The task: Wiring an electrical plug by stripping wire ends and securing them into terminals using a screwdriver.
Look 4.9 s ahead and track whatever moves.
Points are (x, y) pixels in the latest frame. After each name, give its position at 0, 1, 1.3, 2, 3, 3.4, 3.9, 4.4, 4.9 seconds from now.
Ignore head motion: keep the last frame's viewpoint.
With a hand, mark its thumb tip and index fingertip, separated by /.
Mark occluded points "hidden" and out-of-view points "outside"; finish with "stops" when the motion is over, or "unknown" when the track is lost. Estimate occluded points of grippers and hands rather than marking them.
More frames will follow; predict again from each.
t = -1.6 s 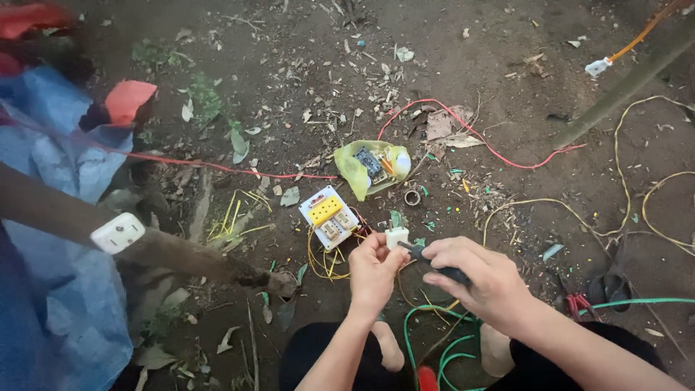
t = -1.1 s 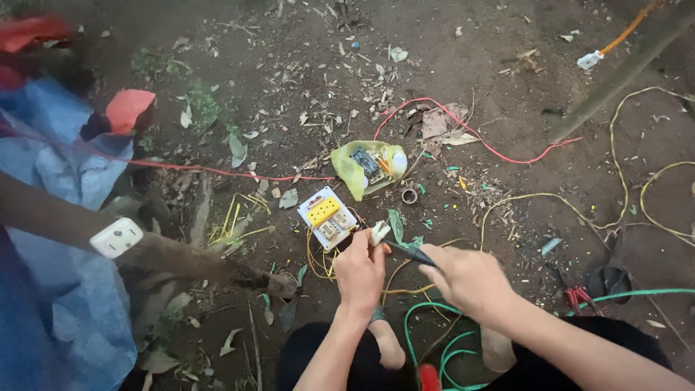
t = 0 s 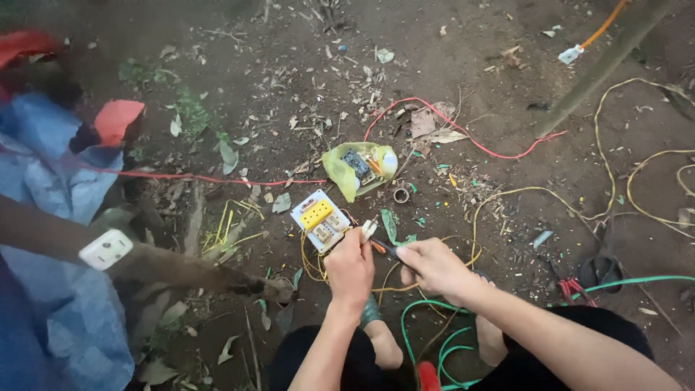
small white electrical plug: (368, 229) (367, 185) (363, 185) (360, 182) (359, 178) (364, 184) (365, 184) (359, 185) (356, 187)
black-handled screwdriver: (397, 254) (394, 205) (398, 210) (392, 205) (398, 205) (405, 205) (402, 205) (398, 204) (390, 207)
left hand: (366, 241)/(364, 238) (366, 198)/(361, 196) (362, 197)/(360, 197) (358, 197)/(354, 196) (361, 198)/(358, 200) (367, 194)/(363, 199) (366, 195)/(361, 198) (362, 199)/(356, 192) (361, 199)/(354, 192)
right hand: (399, 254)/(398, 257) (395, 208)/(391, 188) (394, 222)/(392, 198) (401, 213)/(392, 199) (399, 212)/(398, 220) (406, 214)/(405, 216) (406, 215)/(404, 198) (399, 217)/(402, 200) (400, 222)/(401, 206)

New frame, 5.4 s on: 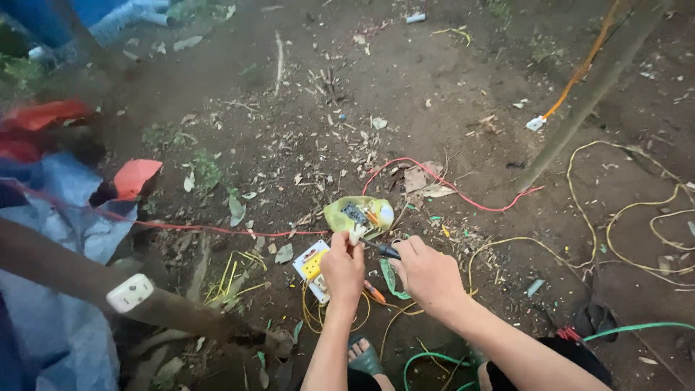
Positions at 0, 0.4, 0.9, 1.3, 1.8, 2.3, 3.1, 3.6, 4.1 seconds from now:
black-handled screwdriver: (388, 250) (387, 249) (387, 247) (387, 249) (389, 247) (395, 249) (401, 264) stops
left hand: (360, 247)/(353, 239) (354, 243)/(350, 241) (355, 243)/(353, 240) (355, 243)/(354, 240) (360, 241)/(360, 240) (360, 240)/(364, 243) (362, 243)/(363, 250) (369, 248)/(367, 245) (368, 249)/(365, 239)
right hand: (396, 264)/(400, 251) (393, 262)/(396, 253) (389, 259)/(395, 251) (387, 260)/(391, 253) (391, 255)/(393, 254) (392, 261)/(397, 258) (395, 255)/(392, 268) (398, 261)/(405, 286) (404, 274)/(399, 257)

